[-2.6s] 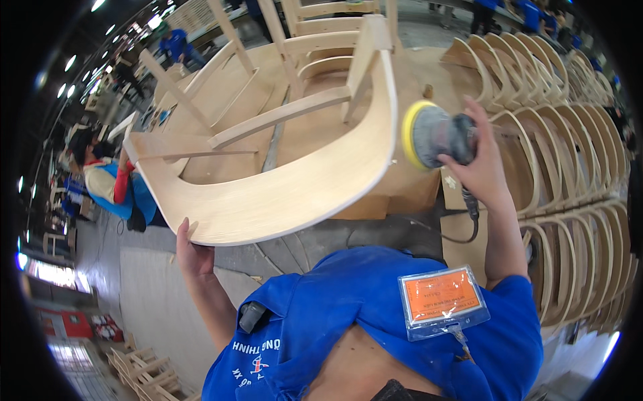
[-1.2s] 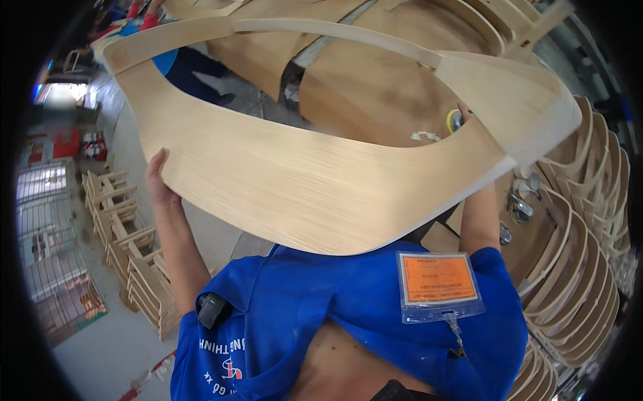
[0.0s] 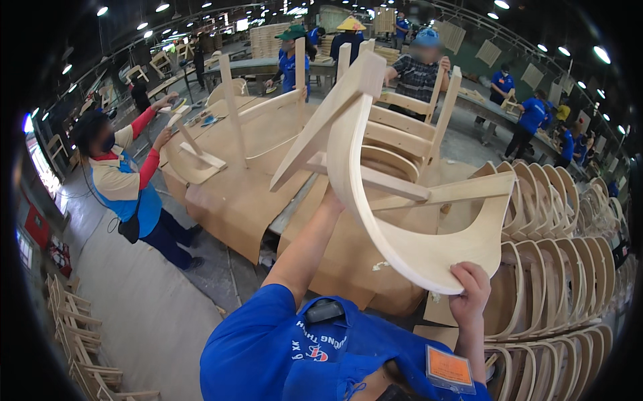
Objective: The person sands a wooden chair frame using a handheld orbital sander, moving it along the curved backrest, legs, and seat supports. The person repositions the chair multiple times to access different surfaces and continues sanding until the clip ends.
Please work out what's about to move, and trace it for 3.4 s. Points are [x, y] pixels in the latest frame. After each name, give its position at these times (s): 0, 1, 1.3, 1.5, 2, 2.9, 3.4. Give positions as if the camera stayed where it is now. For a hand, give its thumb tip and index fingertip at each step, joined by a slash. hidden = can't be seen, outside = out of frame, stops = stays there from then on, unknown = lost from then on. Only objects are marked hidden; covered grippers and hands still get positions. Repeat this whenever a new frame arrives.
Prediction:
wooden chair frame with curved backrest: [402, 246] [349, 199] [301, 160] [291, 155] [287, 171] [295, 161] [295, 161]
left hand: [347, 166]/[343, 164] [284, 120]/[264, 110] [258, 108]/[243, 100] [261, 107]/[247, 102] [270, 113]/[263, 111] [365, 159]/[369, 168] [388, 141]/[392, 148]
right hand: [453, 281]/[454, 269] [368, 240]/[373, 230] [347, 233]/[352, 222] [348, 233]/[355, 226] [356, 240]/[365, 236] [390, 323]/[398, 327] [419, 310]/[424, 309]

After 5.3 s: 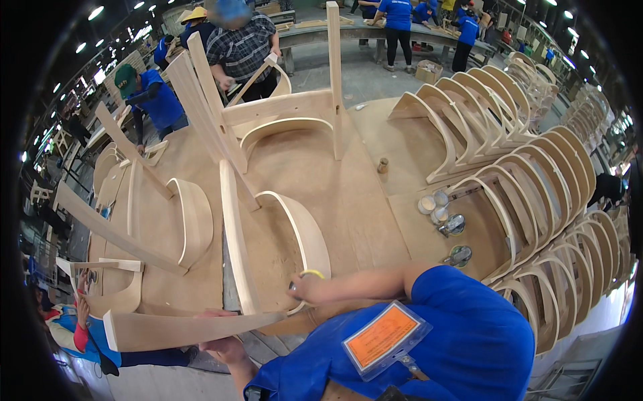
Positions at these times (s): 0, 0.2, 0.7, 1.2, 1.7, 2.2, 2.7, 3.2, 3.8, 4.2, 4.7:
wooden chair frame with curved backrest: [234, 236] [234, 240] [225, 256] [216, 267] [212, 262] [211, 263] [210, 261] [206, 263] [208, 261] stops
orbital sander with yellow pad: [304, 285] [312, 254] [309, 298] [293, 230] [299, 224] [280, 202] [283, 200] [287, 198] [283, 198] stops
left hand: [200, 352]/[223, 319] [198, 347]/[228, 314] [189, 366]/[199, 347] [187, 368]/[195, 361] [190, 368]/[197, 367] [195, 369]/[201, 370] [196, 365]/[201, 368] stops
right hand: [307, 298]/[291, 293] [314, 264]/[296, 256] [314, 306]/[292, 303] [296, 233]/[278, 224] [303, 223]/[285, 213] [280, 200]/[267, 189] [283, 199]/[270, 188] [288, 199]/[273, 186] [284, 200]/[269, 187] stops

